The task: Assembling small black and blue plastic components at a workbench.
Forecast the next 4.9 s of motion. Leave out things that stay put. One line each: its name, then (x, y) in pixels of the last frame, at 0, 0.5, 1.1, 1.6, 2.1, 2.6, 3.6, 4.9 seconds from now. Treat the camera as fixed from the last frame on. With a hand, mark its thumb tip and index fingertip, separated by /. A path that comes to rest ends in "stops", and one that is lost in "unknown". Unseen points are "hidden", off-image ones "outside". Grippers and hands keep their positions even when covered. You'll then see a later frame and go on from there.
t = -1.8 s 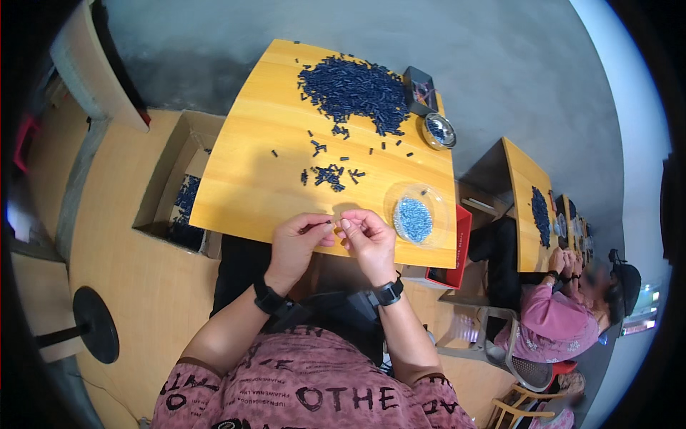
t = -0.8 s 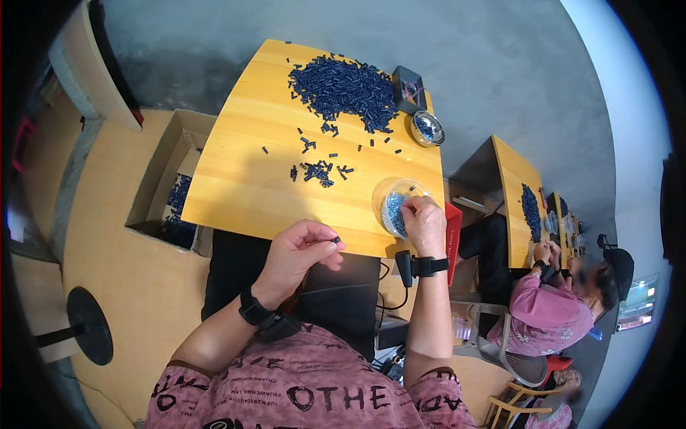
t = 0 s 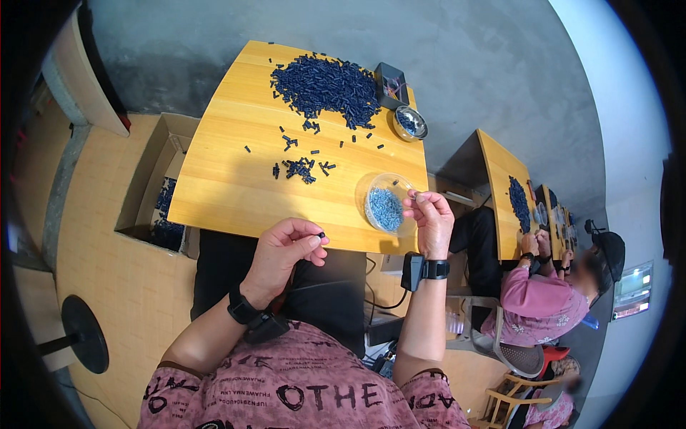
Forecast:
small black plastic shell: (322, 235) (319, 233) (316, 233) (321, 235) (318, 234) (316, 232) (323, 238) (340, 265)
tiny light blue component: hidden hidden hidden hidden hidden hidden (391, 199) (346, 263)
left hand: (315, 239)/(319, 230) (313, 238)/(316, 229) (309, 237)/(313, 229) (314, 239)/(318, 230) (311, 239)/(315, 230) (310, 237)/(313, 228) (316, 241)/(320, 232) (329, 266)/(335, 260)
right hand: (422, 195)/(421, 193) (393, 206)/(397, 202) (387, 206)/(389, 200) (394, 208)/(392, 203) (386, 208)/(386, 203) (387, 202)/(386, 198) (393, 202)/(394, 197) (346, 275)/(353, 260)

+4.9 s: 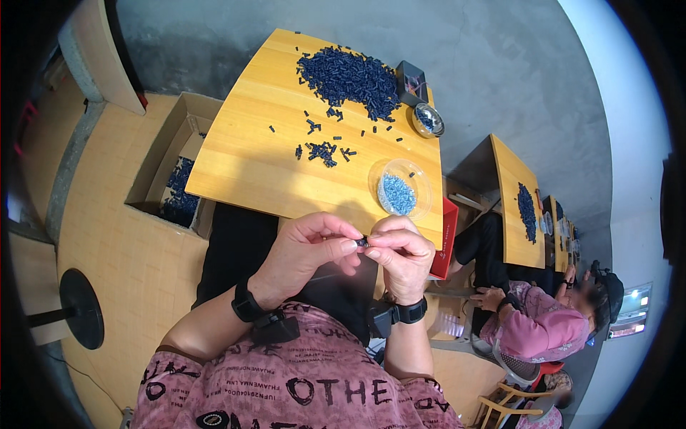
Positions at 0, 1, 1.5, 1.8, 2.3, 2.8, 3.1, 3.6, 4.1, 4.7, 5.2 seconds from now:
small black plastic shell: (360, 242) (346, 244) (338, 236) (323, 225) (296, 202) (298, 202) (309, 207) (329, 221) (344, 233) stops
small black plastic shell: hidden hidden hidden hidden (329, 166) (332, 173) (334, 177) (352, 236) (352, 243) stops
tiny light blue component: (366, 241) (348, 245) (339, 238) (320, 222) (297, 202) (299, 202) (310, 208) (330, 223) (345, 234) stops
left hand: (349, 243)/(356, 237) (338, 244)/(340, 237) (331, 234)/(338, 225) (318, 225)/(325, 218) (285, 197)/(292, 194) (287, 198)/(295, 194) (299, 205)/(306, 198) (317, 219)/(323, 208) (333, 231)/(341, 221) stops
right hand: (364, 254)/(373, 239) (347, 256)/(354, 244) (343, 246)/(347, 236) (329, 231)/(332, 225) (335, 175)/(334, 169) (333, 181)/(334, 174) (346, 193)/(344, 183) (357, 241)/(360, 235) (354, 253)/(362, 245) (350, 251)/(355, 244) (348, 255)/(355, 251)

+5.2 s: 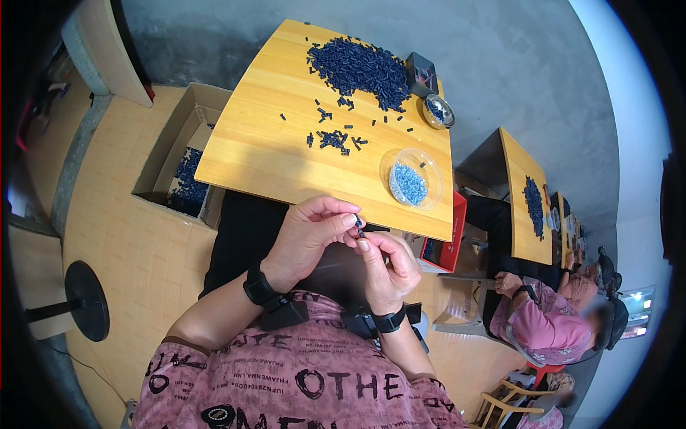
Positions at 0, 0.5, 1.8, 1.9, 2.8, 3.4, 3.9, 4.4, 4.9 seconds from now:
left hand: (346, 219)/(355, 209) (349, 222)/(358, 212) (347, 229)/(353, 221) (346, 228)/(351, 221) (348, 235)/(349, 225) (344, 229)/(345, 221) (329, 196)/(330, 189) stops
right hand: (361, 242)/(368, 238) (363, 241)/(370, 238) (358, 244)/(367, 243) (356, 243)/(366, 242) (354, 242)/(368, 241) (344, 241)/(363, 232) (334, 201)/(340, 188) (338, 196)/(342, 189) (332, 195)/(337, 195)

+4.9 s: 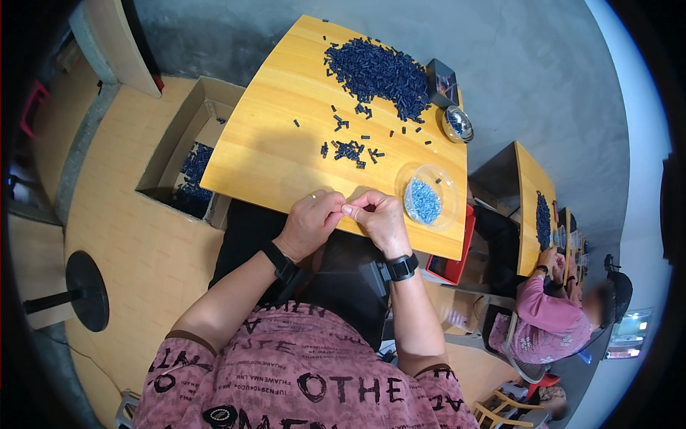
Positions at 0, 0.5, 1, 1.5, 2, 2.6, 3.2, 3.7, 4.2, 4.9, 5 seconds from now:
small black plastic shell: hidden hidden hidden hidden hidden hidden (339, 189) (332, 192) (364, 211) stops
left hand: (341, 210)/(341, 200) (342, 211)/(342, 205) (335, 201)/(342, 191) (332, 197)/(338, 189) (304, 195)/(306, 181) (197, 154)/(191, 140) (336, 187)/(335, 180) (327, 183)/(329, 185) (356, 209)/(360, 205) (356, 216)/(359, 209) (356, 216)/(360, 208)
right hand: (345, 208)/(349, 208) (343, 206)/(351, 209) (354, 200)/(352, 197) (344, 210)/(345, 201) (329, 215)/(331, 207) (348, 172)/(346, 159) (346, 192)/(346, 186) (433, 196)/(433, 189) (427, 196)/(428, 196) (434, 198)/(435, 189) (433, 200)/(433, 194)

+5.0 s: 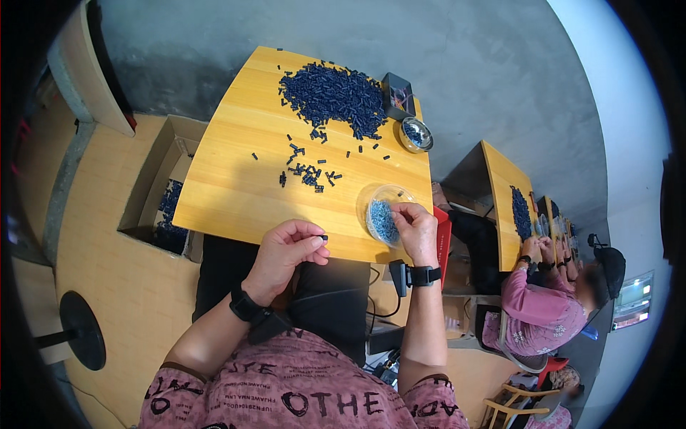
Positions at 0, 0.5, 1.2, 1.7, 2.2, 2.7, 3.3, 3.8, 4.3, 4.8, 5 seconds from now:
small black plastic shell: (324, 237) (327, 236) (323, 237) (347, 232) (369, 227) (391, 223) hidden hidden hidden (359, 256) (355, 262)
tiny light blue component: hidden (403, 208) (402, 212) (403, 215) (398, 222) (402, 224) (407, 226) (403, 229) (398, 232) (369, 258) (362, 262)
left hand: (317, 240)/(321, 232) (319, 238)/(325, 230) (318, 239)/(321, 231) (334, 224)/(334, 217) (392, 224)/(395, 218) (394, 227)/(396, 222) (400, 224)/(401, 229) (399, 218)/(400, 226) (382, 238)/(393, 233) (353, 258)/(358, 249) (346, 263)/(348, 258)
right hand: (396, 214)/(396, 208) (405, 209)/(406, 207) (408, 213)/(406, 205) (409, 214)/(405, 210) (404, 223)/(405, 212) (403, 228)/(409, 217) (411, 231)/(418, 220) (411, 229)/(417, 217) (402, 238)/(404, 234) (375, 262)/(377, 256) (366, 265)/(369, 259)

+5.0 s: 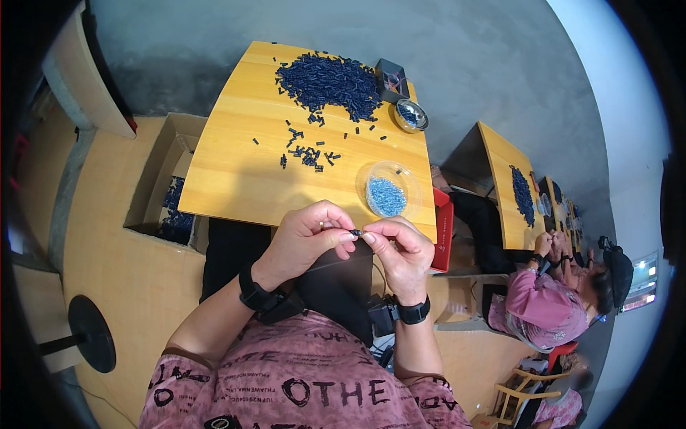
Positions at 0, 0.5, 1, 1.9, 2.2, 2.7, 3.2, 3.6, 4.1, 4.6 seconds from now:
small black plastic shell: (355, 233) (344, 240) (308, 242) (289, 209) (286, 207) (287, 207) (299, 210) (318, 229) (325, 236) (325, 240)
small black plastic shell: hidden hidden hidden (322, 170) (325, 170) (324, 178) (317, 222) (326, 237) (331, 245) (329, 246)
tiny light blue component: (361, 233) (346, 241) (323, 228) (291, 209) (288, 206) (289, 207) (301, 212) (320, 231) (326, 238) hidden
left hand: (346, 234)/(348, 230) (334, 239)/(335, 237) (302, 244)/(307, 238) (279, 209)/(284, 203) (277, 206)/(283, 200) (276, 206)/(282, 200) (289, 211)/(294, 202) (308, 225)/(317, 216) (316, 232)/(325, 225) (318, 236)/(325, 232)
right hand: (366, 236)/(369, 230) (352, 243)/(358, 238) (316, 249)/(316, 239) (328, 174)/(328, 165) (329, 175)/(330, 167) (332, 179)/(333, 177) (322, 230)/(324, 219) (333, 245)/(346, 231) (336, 253)/(350, 250) (338, 254)/(347, 254)

